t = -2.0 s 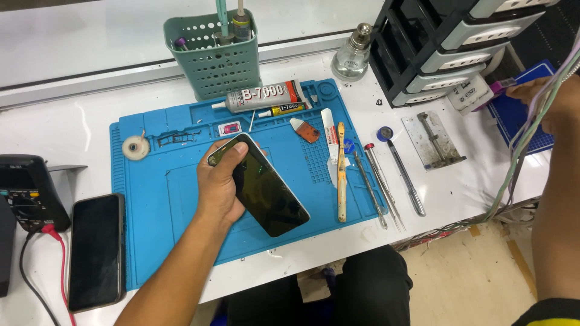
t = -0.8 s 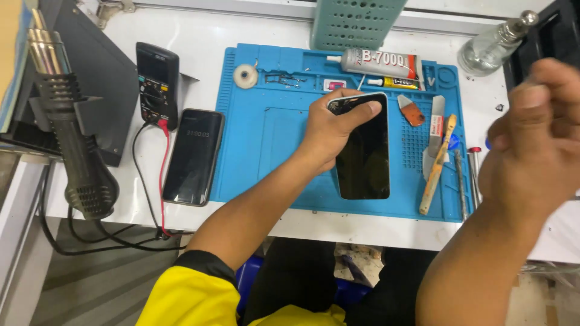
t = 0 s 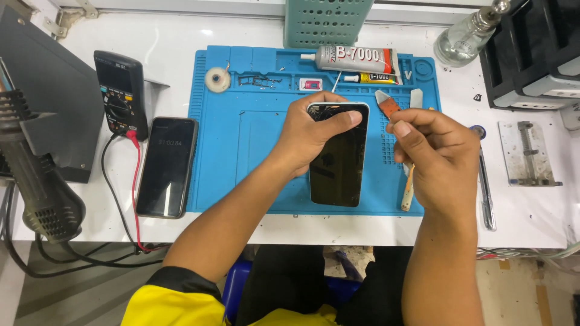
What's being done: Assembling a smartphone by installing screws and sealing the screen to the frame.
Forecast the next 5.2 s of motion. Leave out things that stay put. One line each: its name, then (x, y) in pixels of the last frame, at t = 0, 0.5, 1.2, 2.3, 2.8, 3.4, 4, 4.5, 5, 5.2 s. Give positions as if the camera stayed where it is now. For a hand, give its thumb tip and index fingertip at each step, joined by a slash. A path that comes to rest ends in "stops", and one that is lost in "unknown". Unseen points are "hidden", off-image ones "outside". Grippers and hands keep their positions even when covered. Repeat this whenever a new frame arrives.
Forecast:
light-framed smartphone with cracked screen: (338, 155) (338, 153) (344, 155) (345, 156) (344, 154) (344, 159) (342, 162) (340, 186) (332, 191) (335, 193)
left hand: (358, 114)/(348, 112) (359, 113)/(349, 111) (365, 120)/(357, 114) (367, 120)/(363, 115) (364, 118)/(360, 114) (365, 118)/(361, 116) (366, 117)/(356, 121) (386, 128)/(368, 144) (373, 127)/(374, 137) (368, 135)/(377, 134)
right hand: (399, 123)/(394, 117) (387, 121)/(393, 99) (387, 125)/(385, 122) (381, 123)/(380, 120) (380, 120)/(380, 117) (378, 119)/(378, 115) (367, 139)/(372, 125) (373, 131)/(360, 109) (360, 152)/(354, 118) (376, 139)/(358, 123)

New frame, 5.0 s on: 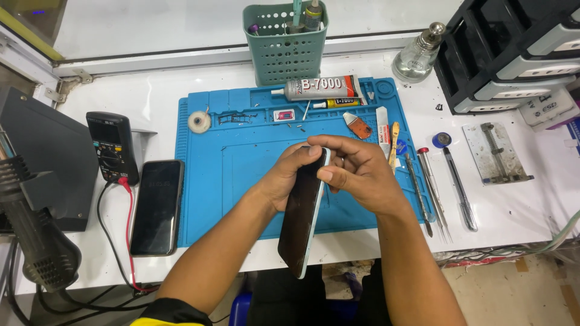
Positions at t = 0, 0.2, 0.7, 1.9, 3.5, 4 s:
light-framed smartphone with cracked screen: (304, 210) (308, 212) (317, 105) (289, 116) stops
left hand: (329, 148)/(335, 156) (330, 155)/(340, 153) (250, 114)/(306, 111) (316, 138)/(298, 118) (316, 141)/(299, 123) (323, 140)/(307, 123)
right hand: (322, 172)/(315, 141) (335, 158)/(320, 145) (340, 143)/(344, 119) outside outside unknown

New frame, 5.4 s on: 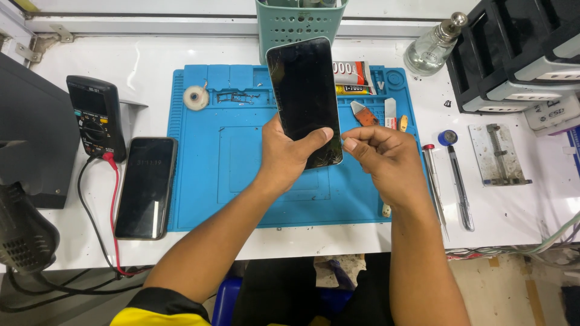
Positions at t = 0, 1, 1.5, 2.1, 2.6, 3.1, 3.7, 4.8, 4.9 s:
left hand: (329, 132)/(317, 119) (327, 127)/(315, 116) (328, 128)/(316, 118) (331, 131)/(319, 120) (333, 134)/(322, 124) (326, 132)/(315, 122) (327, 127)/(318, 125) (320, 121)/(316, 118) (318, 119)/(314, 117)
right hand: (347, 143)/(344, 139) (342, 141)/(341, 134) (344, 145)/(342, 137) (341, 147)/(344, 136) (340, 147)/(345, 134) (338, 157)/(341, 135) (339, 155)/(334, 152) (330, 150)/(325, 156) (332, 150)/(325, 155)

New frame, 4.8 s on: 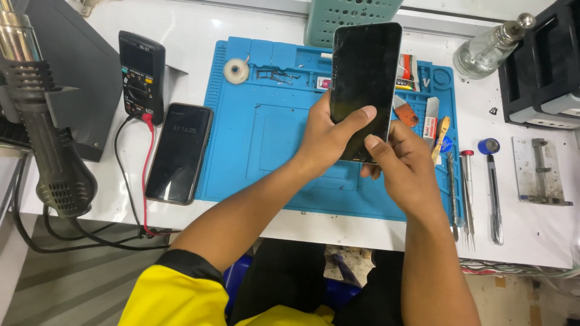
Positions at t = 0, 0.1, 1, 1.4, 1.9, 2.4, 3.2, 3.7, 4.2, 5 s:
light-framed smartphone with cracked screen: (362, 93) (364, 90) (346, 103) (344, 106) (344, 104) (345, 104) (349, 108) (349, 110) (350, 108) (350, 115)
left hand: (372, 107)/(365, 104) (369, 106)/(363, 103) (364, 101)/(353, 94) (364, 100)/(352, 94) (363, 98)/(351, 94) (364, 100)/(351, 91) (367, 103)/(353, 93) (370, 103)/(358, 95) (372, 100)/(360, 98) (369, 103)/(359, 101)
right hand: (373, 140)/(365, 145) (376, 139)/(366, 144) (368, 155)/(364, 142) (367, 161)/(364, 142) outside outside outside outside unknown

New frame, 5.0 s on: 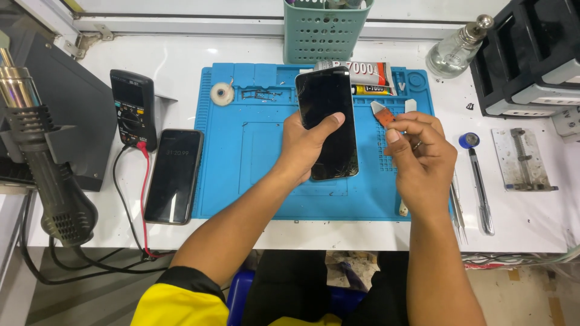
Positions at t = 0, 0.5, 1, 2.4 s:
right hand: (393, 127)/(389, 124) (385, 136)/(386, 125) (388, 133)/(386, 127) (384, 137)/(383, 132)

